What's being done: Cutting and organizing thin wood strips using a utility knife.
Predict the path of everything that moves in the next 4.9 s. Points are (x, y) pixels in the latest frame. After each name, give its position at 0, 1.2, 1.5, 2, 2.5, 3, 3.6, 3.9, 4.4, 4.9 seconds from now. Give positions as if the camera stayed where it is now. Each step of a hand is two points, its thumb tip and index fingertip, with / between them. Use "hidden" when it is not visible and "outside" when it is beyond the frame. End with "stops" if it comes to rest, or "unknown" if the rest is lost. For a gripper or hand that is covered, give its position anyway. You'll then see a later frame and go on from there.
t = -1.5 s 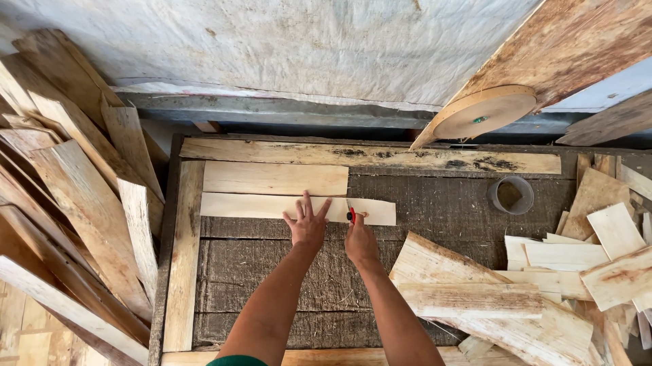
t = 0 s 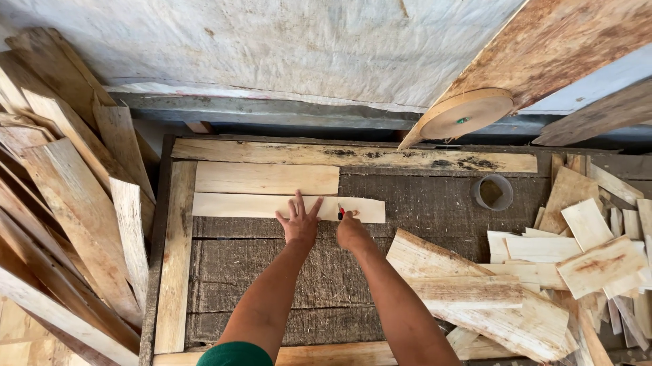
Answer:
red utility knife: (341, 213) (343, 208) (344, 209) (341, 210) (343, 232) (349, 216) (344, 210) (343, 210) (342, 223) (344, 240)
right hand: (343, 230)/(352, 216) (341, 217)/(347, 214) (341, 217)/(348, 214) (343, 227)/(350, 215) (344, 242)/(349, 235) (347, 229)/(355, 223) (341, 218)/(349, 213) (341, 219)/(349, 214) (341, 235)/(348, 228) (343, 255)/(349, 245)

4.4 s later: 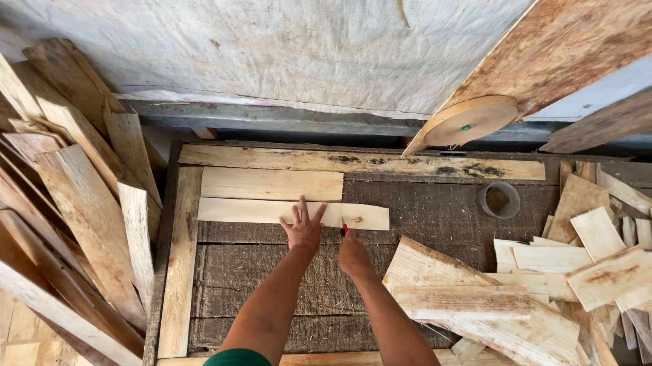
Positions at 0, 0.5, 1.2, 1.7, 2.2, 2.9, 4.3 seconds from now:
red utility knife: (344, 230) (347, 248) (392, 209) (381, 212) (363, 219) (346, 219) (387, 209)
right hand: (344, 242)/(350, 235) (345, 262)/(352, 252) (381, 217)/(391, 215) (378, 218)/(385, 214) (360, 224)/(367, 221) (344, 228)/(352, 215) (381, 216)/(388, 213)

